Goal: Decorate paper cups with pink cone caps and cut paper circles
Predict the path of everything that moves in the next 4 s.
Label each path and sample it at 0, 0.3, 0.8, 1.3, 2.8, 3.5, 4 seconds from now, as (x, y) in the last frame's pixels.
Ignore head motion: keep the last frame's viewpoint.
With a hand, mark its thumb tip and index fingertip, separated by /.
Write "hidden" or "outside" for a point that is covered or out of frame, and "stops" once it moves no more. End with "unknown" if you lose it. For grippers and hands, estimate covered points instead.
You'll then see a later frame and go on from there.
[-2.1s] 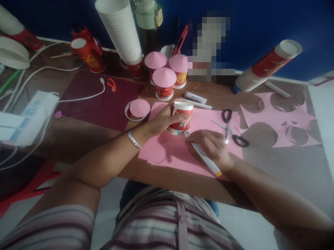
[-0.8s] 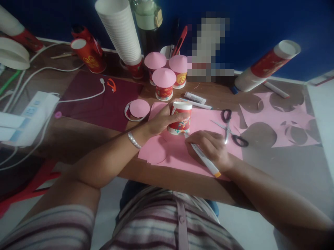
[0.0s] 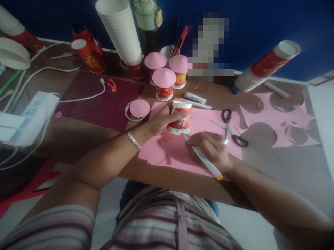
white marker with orange end: (204, 159) (203, 158) (204, 157) (202, 158) (201, 159) (200, 162) (196, 175)
right hand: (189, 143)/(188, 146) (189, 142)/(188, 145) (189, 142)/(188, 145) (189, 142)/(187, 145) (188, 142)/(186, 146) (186, 147)/(184, 150) (183, 164)/(180, 163)

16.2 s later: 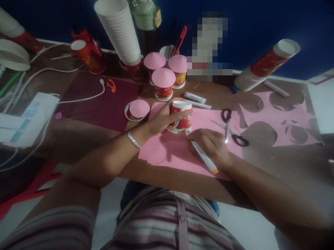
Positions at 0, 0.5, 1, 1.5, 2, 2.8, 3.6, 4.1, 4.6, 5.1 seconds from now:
red patterned paper cup: (181, 117) (181, 117) (180, 117) (179, 115) (181, 111) (185, 105) (183, 109) (179, 103) (174, 124) (178, 121)
white marker with orange end: (202, 154) (201, 155) (201, 150) (204, 136) (208, 132) (208, 128) (206, 132) (221, 141) (218, 144) (199, 146)
left hand: (190, 114)/(187, 106) (190, 113)/(187, 105) (190, 111)/(187, 106) (188, 105)/(187, 107) unknown
right hand: (188, 139)/(188, 140) (189, 140)/(187, 142) (193, 145)/(185, 143) (191, 133)/(191, 129) (198, 124)/(197, 125) (200, 122)/(197, 122) (196, 125)/(195, 125) (206, 134)/(201, 119) (200, 135)/(199, 136) (193, 137)/(184, 136)

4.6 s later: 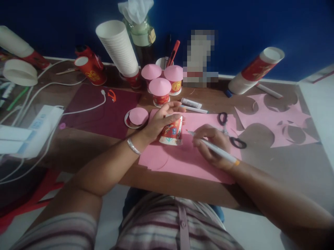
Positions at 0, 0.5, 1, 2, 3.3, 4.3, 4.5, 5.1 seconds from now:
red patterned paper cup: (172, 130) (175, 128) (175, 118) (177, 118) stops
white marker with orange end: (214, 148) (196, 150) (209, 156) (207, 152) (205, 152) (204, 152) (205, 151) (202, 158)
left hand: (181, 114)/(180, 105) (181, 116)/(184, 105) (182, 116)/(186, 113) (186, 118)/(186, 112) (186, 118)/(187, 112) (187, 119)/(185, 113) (186, 120)/(186, 114) (182, 113)/(184, 108)
right hand: (196, 140)/(196, 141) (191, 142)/(181, 141) (193, 144)/(190, 143) (191, 142)/(194, 145) (191, 141)/(192, 144) (190, 142)/(191, 145) (190, 142)/(192, 145) (187, 147)/(188, 149)

